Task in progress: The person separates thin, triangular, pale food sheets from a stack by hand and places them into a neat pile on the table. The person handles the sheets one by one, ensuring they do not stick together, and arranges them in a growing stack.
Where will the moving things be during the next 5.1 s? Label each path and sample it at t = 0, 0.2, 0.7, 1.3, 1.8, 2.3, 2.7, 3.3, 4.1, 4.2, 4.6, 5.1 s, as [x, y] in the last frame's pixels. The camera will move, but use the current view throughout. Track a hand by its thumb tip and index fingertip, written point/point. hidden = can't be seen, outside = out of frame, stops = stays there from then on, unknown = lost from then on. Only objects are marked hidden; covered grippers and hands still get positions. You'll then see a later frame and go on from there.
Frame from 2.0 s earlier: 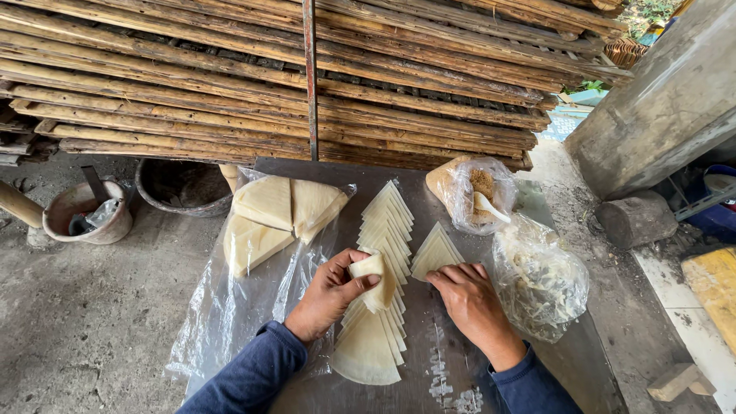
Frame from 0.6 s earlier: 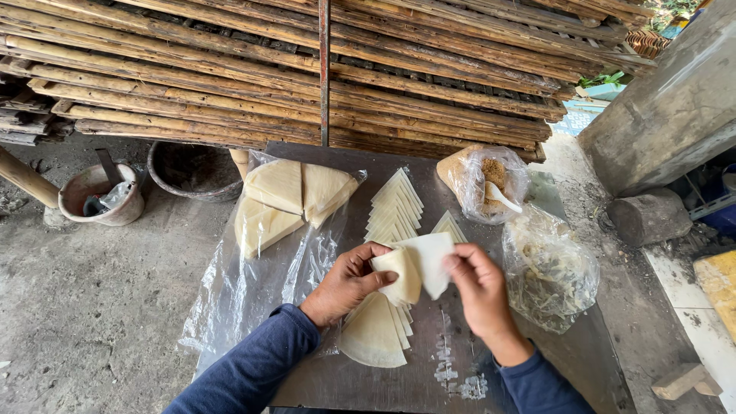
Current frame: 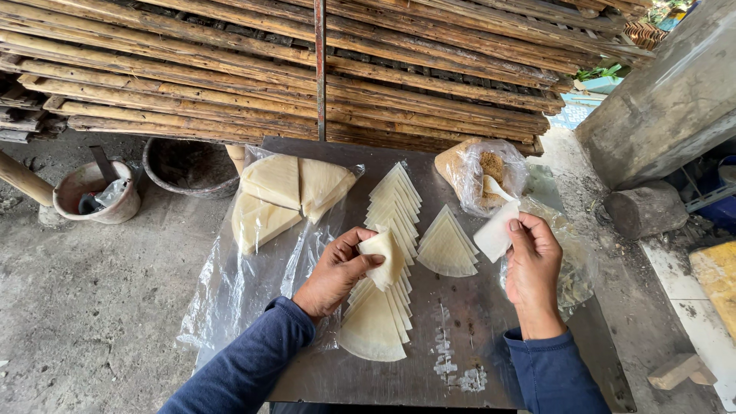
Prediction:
small stack of pale triangular sheets: [384, 258] [384, 258] [381, 258] [381, 259] [386, 261] [396, 271] [393, 276] [391, 275] [395, 276] [393, 278] [387, 264] [380, 260]
thin pale triangular sheet: [497, 233] [493, 224] [440, 245] stops
thin pale triangular sheet: hidden hidden hidden hidden hidden hidden [425, 271] [413, 296] [422, 290] [430, 280] [498, 237] [483, 273]
left hand: [379, 258]/[383, 245] [379, 260]/[383, 246] [379, 257]/[383, 245] [379, 259]/[383, 245] [386, 267]/[391, 247] [396, 282]/[405, 259] [396, 279]/[402, 264] [399, 285]/[401, 265] [397, 285]/[402, 265] [393, 280]/[397, 259] [378, 265]/[380, 245] [375, 263]/[377, 242]
right hand: [512, 222]/[512, 216] [507, 223]/[508, 214] [449, 266]/[438, 252] [442, 280]/[431, 264] [425, 278]/[430, 255] [415, 284]/[417, 265] [440, 266]/[432, 265] [416, 285]/[409, 280] [420, 279]/[416, 272] [438, 270]/[431, 264] [517, 223]/[510, 216] [487, 252]/[485, 260]

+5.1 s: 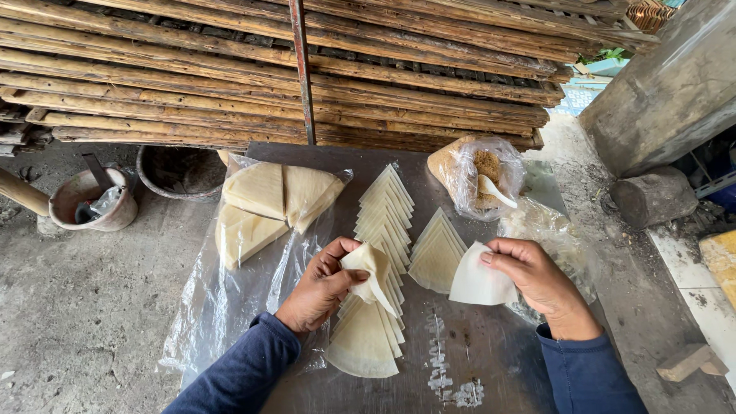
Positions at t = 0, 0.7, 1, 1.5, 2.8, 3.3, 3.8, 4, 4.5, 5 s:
small stack of pale triangular sheets: [369, 273] [368, 275] [370, 277] [368, 278] [361, 277] [364, 280] [365, 281] [367, 284] [388, 283] [386, 291]
thin pale triangular sheet: [481, 279] [436, 266] [437, 263] [437, 265] [431, 282] hidden hidden hidden hidden hidden
thin pale triangular sheet: hidden hidden hidden hidden [436, 257] [422, 285] [419, 285] [417, 285] [404, 298] [404, 298]
left hand: [364, 275]/[365, 254] [365, 279]/[365, 257] [366, 282]/[369, 259] [366, 282]/[367, 260] [369, 273]/[367, 263] [372, 277]/[369, 264] [372, 279]/[370, 265] [373, 282]/[373, 266] [384, 301]/[396, 266] [382, 293]/[389, 274]
right hand: [484, 258]/[482, 267] [446, 271]/[445, 260] [440, 293]/[433, 278] [433, 299]/[428, 283] [450, 262]/[448, 250] [440, 302]/[430, 285] [434, 309]/[426, 293] [429, 315]/[426, 292] [395, 316]/[404, 283] [438, 277]/[429, 275]

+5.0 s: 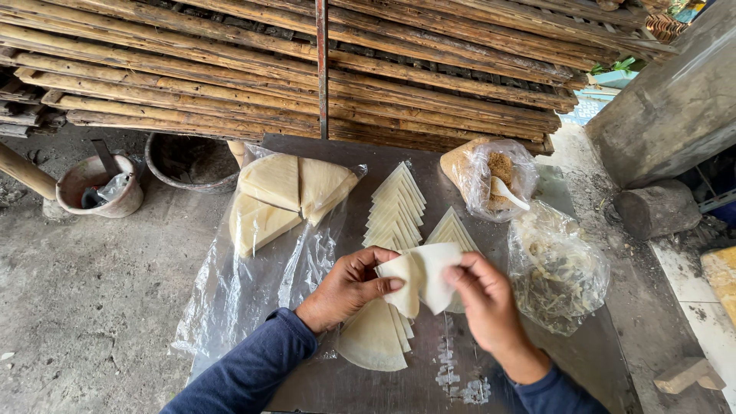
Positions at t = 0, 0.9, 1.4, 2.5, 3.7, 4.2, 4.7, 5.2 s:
small stack of pale triangular sheets: [400, 283] [387, 268] [383, 263] [381, 262] [397, 286] [375, 273] stops
thin pale triangular sheet: [436, 273] [490, 267] [474, 225] [448, 286] [447, 305] [447, 305] [447, 305] hidden
thin pale triangular sheet: hidden hidden hidden hidden [434, 278] [478, 260] [468, 261] [445, 297]
left hand: [397, 284]/[404, 266] [386, 264]/[390, 252] [386, 259]/[389, 249] [384, 257]/[389, 246] [395, 271]/[398, 261] [384, 256]/[386, 253] stops
right hand: [451, 272]/[442, 270] [496, 249]/[487, 242] [480, 240]/[481, 237] [445, 324]/[441, 304] [450, 273]/[444, 267] [491, 245]/[490, 235] [479, 270]/[478, 263] [446, 320]/[449, 303]

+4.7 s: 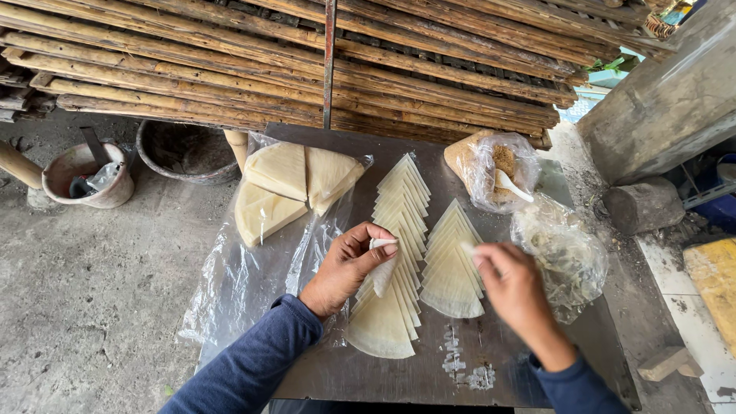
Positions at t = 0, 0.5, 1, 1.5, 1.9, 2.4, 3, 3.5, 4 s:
small stack of pale triangular sheets: [382, 266] [383, 266] [383, 267] [404, 286] [423, 298] [496, 242] [462, 299] [458, 302] [458, 304]
thin pale triangular sheet: [470, 253] [451, 287] [450, 291] [468, 299] [468, 299] [468, 299] hidden hidden hidden
left hand: [391, 250]/[393, 246] [391, 250]/[393, 247] [390, 250]/[392, 247] [396, 261]/[400, 256] [388, 247]/[399, 257] [407, 295]/[407, 274] [425, 357]/[430, 331] [452, 345]/[438, 313] [437, 340]/[431, 315]
right hand: [478, 263]/[477, 256] [447, 311]/[450, 294] [437, 324]/[441, 304] [392, 310]/[412, 264] [430, 282]/[420, 283] [492, 262]/[489, 256] [455, 321]/[454, 304] [448, 336]/[447, 312] [445, 341]/[446, 317]

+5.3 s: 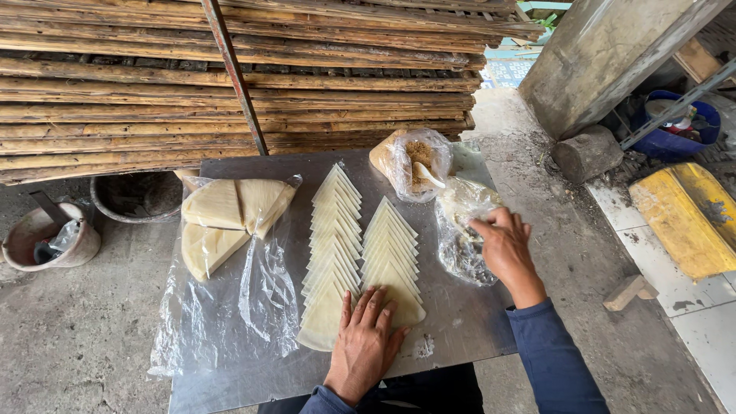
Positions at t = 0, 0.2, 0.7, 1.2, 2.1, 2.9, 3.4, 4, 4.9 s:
left hand: [405, 331]/[392, 301] [406, 330]/[392, 301] [405, 331]/[391, 301] [407, 331]/[391, 301] [409, 324]/[391, 287] [408, 315]/[392, 287] [409, 316]/[391, 285] [398, 303]/[383, 269] [397, 303]/[381, 272]
right hand: [490, 237]/[469, 222] [484, 235]/[456, 215] [481, 236]/[462, 230] [490, 247]/[470, 230] [420, 280]/[402, 265] [430, 283]/[389, 270] [430, 254]/[390, 237] [398, 274]/[386, 250] [404, 258]/[395, 234]

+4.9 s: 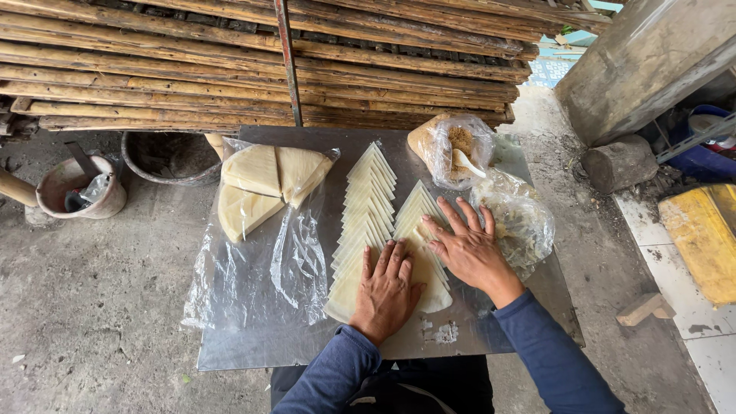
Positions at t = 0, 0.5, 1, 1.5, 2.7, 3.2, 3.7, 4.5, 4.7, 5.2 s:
right hand: [432, 243]/[425, 218] [428, 242]/[418, 218] [429, 244]/[425, 223] [426, 241]/[422, 213] [422, 234]/[415, 211] [487, 221]/[472, 206] [532, 260]/[499, 230] [460, 234]/[430, 208] [454, 221]/[425, 198] [453, 230]/[420, 203]

